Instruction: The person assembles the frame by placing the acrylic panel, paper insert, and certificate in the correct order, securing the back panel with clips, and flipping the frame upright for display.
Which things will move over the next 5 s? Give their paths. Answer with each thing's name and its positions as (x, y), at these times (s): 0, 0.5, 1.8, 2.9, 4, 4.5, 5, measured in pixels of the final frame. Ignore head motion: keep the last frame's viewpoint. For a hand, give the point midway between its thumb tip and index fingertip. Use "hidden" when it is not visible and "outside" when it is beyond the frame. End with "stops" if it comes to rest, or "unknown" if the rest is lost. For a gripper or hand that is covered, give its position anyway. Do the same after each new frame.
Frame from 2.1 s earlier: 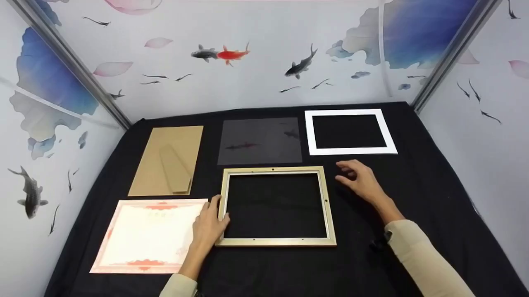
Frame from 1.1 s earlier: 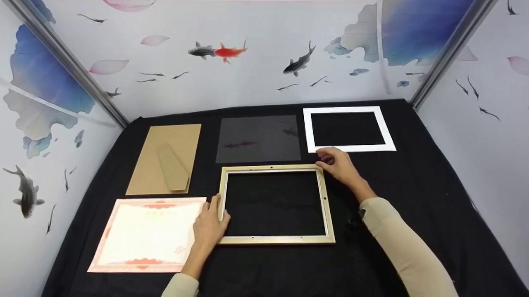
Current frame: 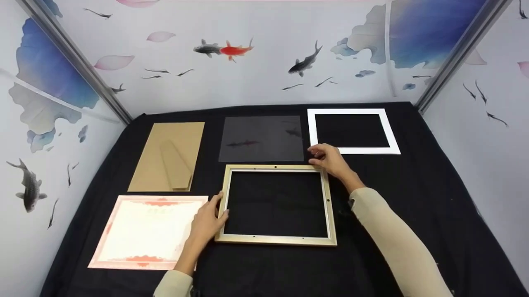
right hand: (312, 157) (311, 158) (304, 159) (301, 158) (303, 159) (303, 158) (303, 155)

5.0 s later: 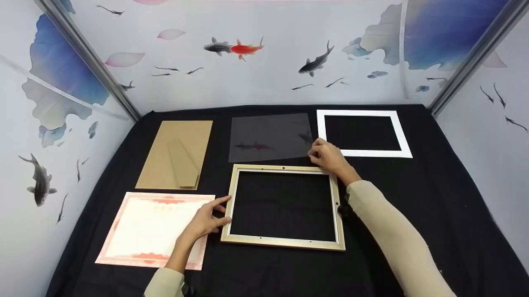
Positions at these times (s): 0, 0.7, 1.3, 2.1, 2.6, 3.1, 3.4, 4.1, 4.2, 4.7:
clear acrylic panel: (270, 137) (271, 134) (279, 132) (279, 133) (278, 133) (280, 135) (283, 140) (289, 154) (287, 152) (292, 154)
left hand: (235, 208) (234, 209) (233, 206) (239, 196) (247, 175) (254, 175) (251, 174) (246, 162) stops
right hand: (312, 157) (314, 150) (323, 147) (324, 147) (321, 148) (330, 139) (339, 133) (352, 137) (354, 139) (358, 150)

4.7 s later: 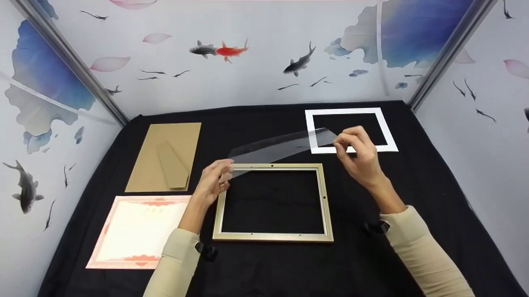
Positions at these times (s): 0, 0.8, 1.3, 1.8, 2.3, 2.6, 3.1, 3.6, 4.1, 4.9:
clear acrylic panel: (279, 150) (281, 154) (279, 155) (275, 163) (275, 179) (274, 188) (273, 195) (272, 197) stops
left hand: (237, 163) (238, 165) (234, 166) (229, 172) (231, 182) (232, 189) (229, 196) (227, 199) stops
right hand: (340, 142) (346, 156) (345, 163) (343, 159) (330, 183) (327, 191) (322, 198) stops

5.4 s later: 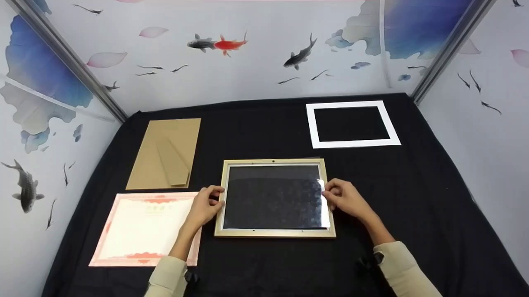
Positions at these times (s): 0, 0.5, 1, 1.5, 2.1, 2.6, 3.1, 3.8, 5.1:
gold picture frame: (274, 197) (274, 197) (274, 197) (274, 197) (275, 197) (277, 187) stops
clear acrylic panel: (274, 196) (274, 196) (275, 196) (274, 197) (274, 197) (277, 187) stops
left hand: (228, 197) (227, 197) (228, 197) (228, 197) (229, 195) (232, 187) stops
right hand: (326, 194) (326, 196) (326, 197) (327, 197) (329, 190) (331, 179) (346, 168) (351, 156) (347, 149)

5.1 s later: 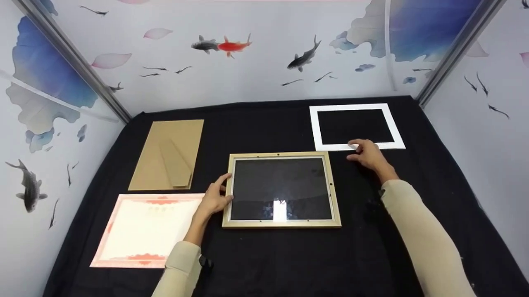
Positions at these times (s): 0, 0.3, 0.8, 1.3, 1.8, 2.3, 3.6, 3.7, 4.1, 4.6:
white paper mat border: (355, 126) (356, 126) (356, 126) (355, 128) (358, 126) (343, 129) (296, 160) (293, 160) (289, 164) (286, 175)
left hand: (235, 187) (236, 186) (235, 187) (236, 186) (235, 187) (236, 185) (252, 180) (247, 182) (243, 186) (241, 195)
right hand: (351, 152) (351, 151) (351, 150) (354, 150) (354, 145) (336, 157) (339, 176) (352, 175) (344, 194) (341, 201)

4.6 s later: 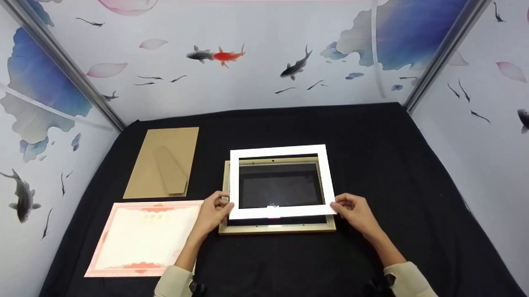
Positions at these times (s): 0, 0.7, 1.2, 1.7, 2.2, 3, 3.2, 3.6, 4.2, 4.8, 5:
white paper mat border: (280, 181) (276, 194) stops
left hand: (237, 201) (233, 209) (231, 208) (231, 208) (233, 215) (233, 212) stops
right hand: (335, 205) (331, 215) (328, 210) (329, 209) (328, 214) (329, 214) (329, 214) (329, 214) (330, 211) (331, 202) (329, 201)

